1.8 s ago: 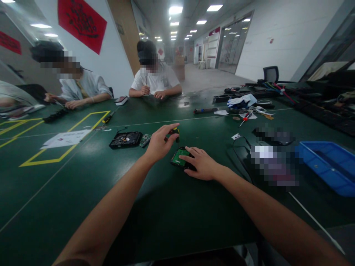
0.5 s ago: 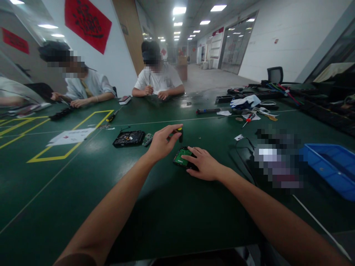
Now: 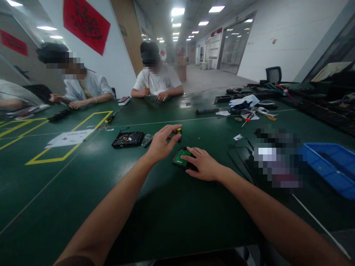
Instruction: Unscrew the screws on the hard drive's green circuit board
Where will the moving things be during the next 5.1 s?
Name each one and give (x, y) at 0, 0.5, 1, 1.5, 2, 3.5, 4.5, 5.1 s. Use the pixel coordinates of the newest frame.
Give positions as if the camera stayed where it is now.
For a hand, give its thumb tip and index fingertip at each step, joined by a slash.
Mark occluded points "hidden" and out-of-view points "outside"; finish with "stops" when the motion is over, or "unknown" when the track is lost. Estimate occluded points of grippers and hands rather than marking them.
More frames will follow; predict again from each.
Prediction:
right hand: (187, 171)/(182, 156) (187, 171)/(182, 155) (200, 145)/(208, 131) (230, 142)/(245, 136) (210, 144)/(212, 144) (192, 175)/(187, 154) (191, 175)/(185, 156) (191, 175)/(185, 156)

